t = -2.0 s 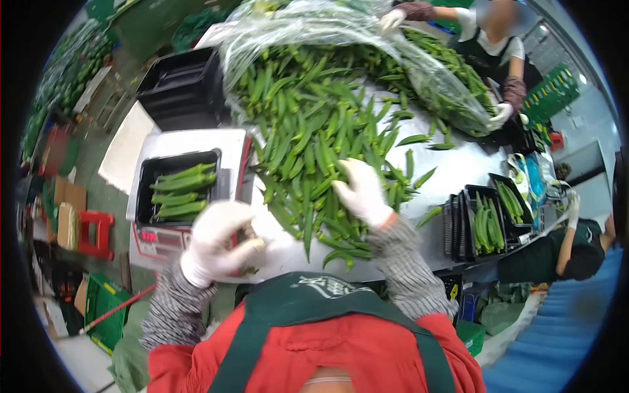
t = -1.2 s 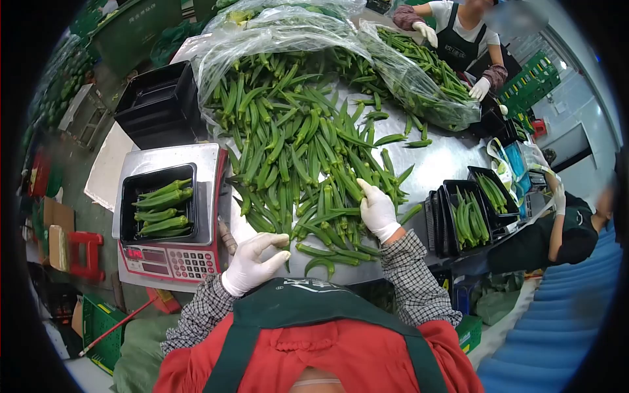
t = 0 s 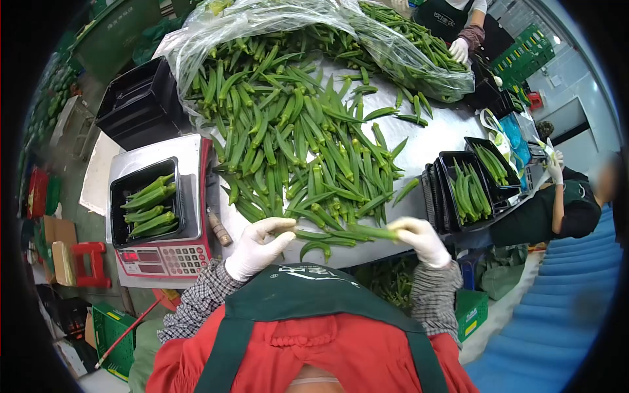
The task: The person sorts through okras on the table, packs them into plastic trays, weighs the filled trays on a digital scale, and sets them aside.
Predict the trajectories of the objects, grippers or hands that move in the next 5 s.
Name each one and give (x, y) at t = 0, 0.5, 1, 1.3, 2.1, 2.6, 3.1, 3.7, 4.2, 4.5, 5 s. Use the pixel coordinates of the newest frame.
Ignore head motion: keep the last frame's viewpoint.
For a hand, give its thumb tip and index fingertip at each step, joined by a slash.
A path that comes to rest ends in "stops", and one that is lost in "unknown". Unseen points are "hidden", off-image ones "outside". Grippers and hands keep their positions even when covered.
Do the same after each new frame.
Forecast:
green okra pod: hidden (366, 171) (413, 197) hidden hidden hidden hidden hidden hidden hidden hidden
green okra pod: hidden hidden hidden hidden hidden (314, 176) (409, 261) hidden hidden hidden hidden
bunch of okra pods: hidden hidden hidden hidden hidden hidden hidden (315, 184) (284, 227) (268, 223) (277, 236)
left hand: (291, 237)/(294, 224) (284, 239)/(288, 228) (282, 233)/(287, 224) (293, 235)/(298, 225) (286, 237)/(289, 226) (282, 241)/(284, 231) (285, 239)/(288, 229) (280, 241)/(284, 233) (272, 209)/(287, 201) (252, 199)/(262, 201) (266, 209)/(277, 205)
right hand: (397, 234)/(390, 229) (362, 173)/(367, 167) (421, 210)/(422, 208) (409, 214)/(411, 205) (424, 230)/(424, 227) (315, 171)/(323, 168) (420, 233)/(419, 229) (337, 193)/(336, 197) (305, 245)/(305, 247) (354, 222)/(350, 215) (332, 207)/(330, 201)

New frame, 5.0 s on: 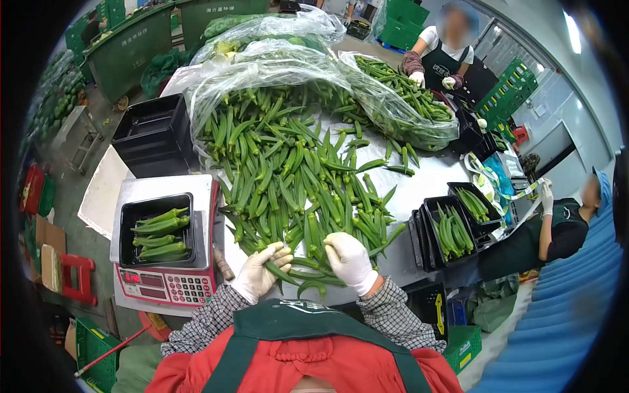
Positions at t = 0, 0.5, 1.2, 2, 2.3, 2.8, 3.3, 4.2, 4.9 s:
bunch of okra pods: (279, 272) (276, 269) (275, 274) (275, 272) (280, 271) (271, 257) (260, 263) (271, 266) (270, 251)
green okra pod: hidden hidden (302, 226) (302, 227) (297, 242) hidden hidden hidden hidden
green okra pod: hidden hidden hidden hidden hidden hidden (317, 239) (287, 255) (270, 263)
left hand: (270, 248)/(280, 245) (268, 249)/(276, 244) (266, 249)/(276, 246) (271, 250)/(282, 245) (274, 247)/(285, 241) (257, 238)/(273, 234) (245, 248)/(267, 236) (253, 240)/(284, 237) (237, 235)/(270, 226)
right hand: (330, 248)/(328, 242) (305, 234)/(316, 217) (312, 224)/(310, 210) (310, 240)/(312, 218) (311, 250)/(313, 233) (391, 287)/(397, 276) (316, 260)/(322, 255) (295, 243)/(289, 234) (283, 279)/(284, 268)

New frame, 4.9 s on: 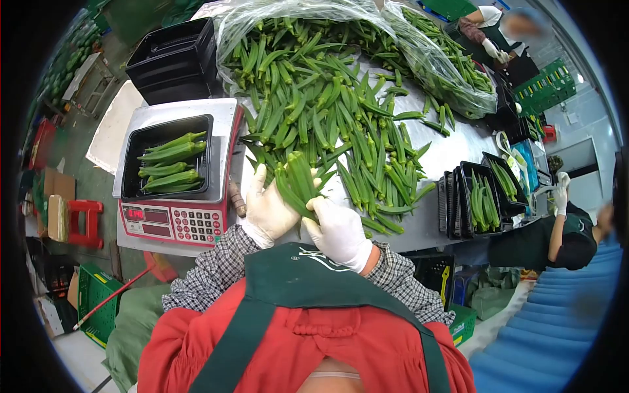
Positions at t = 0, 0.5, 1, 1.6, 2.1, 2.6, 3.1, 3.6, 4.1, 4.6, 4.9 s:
bunch of okra pods: (297, 187) (284, 200) (280, 196) (279, 185) (309, 202) (286, 188) (323, 226) (176, 157) (162, 169) stops
green okra pod: (295, 199) (403, 258) hidden hidden hidden hidden hidden hidden hidden hidden hidden
green okra pod: hidden (350, 185) (349, 180) (349, 182) (332, 198) (359, 180) hidden hidden hidden hidden hidden
left hand: (260, 164)/(300, 158) (284, 175)/(295, 174) (282, 181)/(290, 178) (300, 193)/(298, 179) (308, 214)/(308, 193) (297, 199)/(294, 178) (305, 225)/(325, 190) (177, 174)/(161, 124) (106, 151)/(94, 128) (153, 151)/(134, 131) (146, 148)/(136, 129)
right hand: (307, 221)/(312, 207) (423, 249)/(427, 239) (358, 200)/(362, 184) (369, 195)/(359, 198) (339, 195)/(351, 183) (374, 185)/(367, 187) (335, 206)/(317, 213) (343, 200)/(331, 201) (346, 200)/(337, 201) (343, 202)/(334, 203) (340, 202)/(332, 203)

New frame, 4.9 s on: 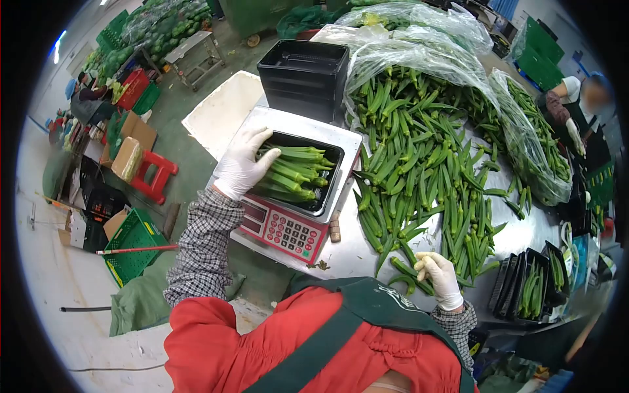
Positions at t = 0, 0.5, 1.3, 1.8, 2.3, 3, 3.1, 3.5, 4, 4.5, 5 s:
green okra pod: hidden hidden (438, 219) (436, 220) (394, 187) (373, 177) (339, 166) (301, 156) stops
green okra pod: hidden hidden hidden hidden hidden (237, 96) (232, 119) (339, 193) (469, 317) hidden hidden
green okra pod: hidden hidden hidden hidden hidden hidden hidden hidden hidden (274, 182) (230, 127)
left hand: (274, 151)/(269, 130) (287, 151)/(288, 143) (189, 139)/(189, 130) (226, 158)/(223, 149) (249, 153)/(250, 140) (232, 119)/(237, 109) (227, 132)/(241, 124) (332, 218)/(348, 192) (271, 194)/(281, 176) (262, 182)/(265, 161) (231, 141)/(233, 129)
right hand: (426, 258)/(417, 257) (427, 260)/(420, 257) (450, 232)/(448, 224) (438, 233)/(438, 224) (406, 209)/(403, 196) (392, 196)/(387, 184) (363, 181)/(359, 170) (362, 179)/(352, 172) (477, 313)/(475, 310) (446, 276)/(448, 269) (445, 282)/(447, 276)

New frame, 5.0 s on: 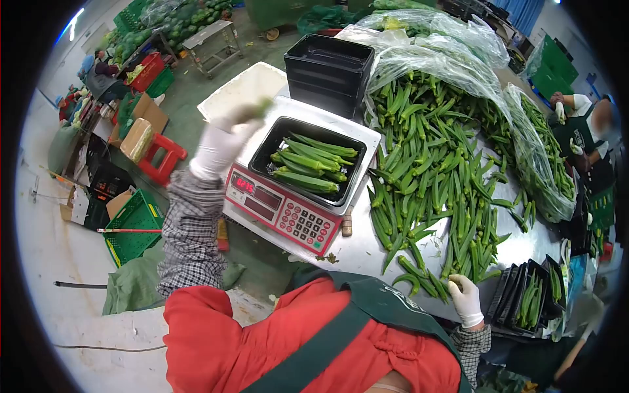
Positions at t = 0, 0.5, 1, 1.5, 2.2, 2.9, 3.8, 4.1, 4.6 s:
black plastic tray with okra: (308, 161) (308, 161) (308, 161) (308, 161) (308, 161) (308, 161) (391, 191) (494, 222) (555, 307)
bunch of okra pods: (308, 165) (308, 165) (308, 165) (308, 165) (308, 165) (308, 165) (407, 203) (513, 236) (561, 311)
green okra pod: (259, 110) (263, 156) (279, 143) (419, 256) (403, 236) (325, 233) (354, 243) (382, 240) (393, 241)
left hand: (259, 124)/(261, 112) (267, 166)/(267, 156) (275, 162)/(276, 153) (409, 263)/(413, 254) (407, 248)/(410, 242) (341, 239)/(343, 232) (371, 249)/(372, 244) (393, 250)/(396, 246) (401, 251)/(406, 248)
right hand: (450, 284)/(451, 278) (427, 255)/(427, 247) (426, 260)/(426, 250) (446, 266)/(448, 249) (450, 313)/(453, 305) (350, 187)/(356, 199) (427, 223)/(420, 227) (503, 267)/(496, 268) (539, 345)/(538, 342)

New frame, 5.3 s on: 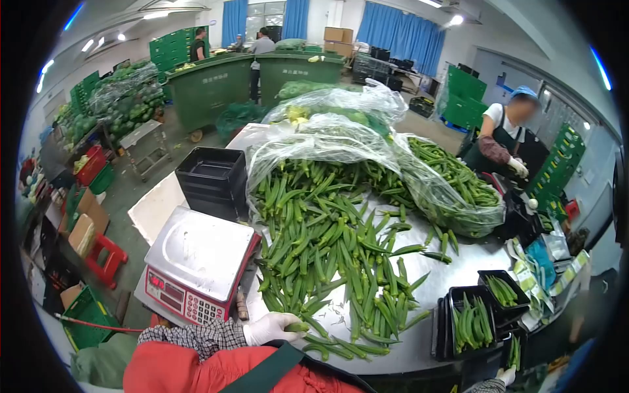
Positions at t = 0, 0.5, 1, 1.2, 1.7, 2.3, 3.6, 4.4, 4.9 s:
black plastic tray with okra: (515, 351) (504, 339) (510, 332) hidden hidden hidden hidden hidden hidden
empty black plastic tray: (210, 165) (210, 165) (210, 165) (210, 165) (211, 163) (210, 143) (189, 240) stops
green okra pod: (297, 327) (311, 329) (290, 307) (245, 238) (235, 174) (211, 153) (255, 309) (261, 314) (253, 309)
green okra pod: hidden hidden hidden hidden hidden hidden (344, 306) (334, 306) (325, 286)
left hand: (301, 336)/(303, 328) (316, 337)/(317, 330) (291, 313)/(296, 305) (251, 244)/(252, 234) (230, 181)/(226, 178) (214, 161)/(208, 157) (268, 315)/(273, 312) (272, 321)/(278, 318) (265, 316)/(273, 315)
right hand: (518, 365)/(515, 365) (502, 348)/(499, 349) (542, 325)/(543, 323) (506, 321)/(502, 316) (345, 349)/(346, 348) (336, 352)/(341, 347) (344, 289)/(344, 283) (348, 304)/(350, 297) (351, 288)/(349, 281)

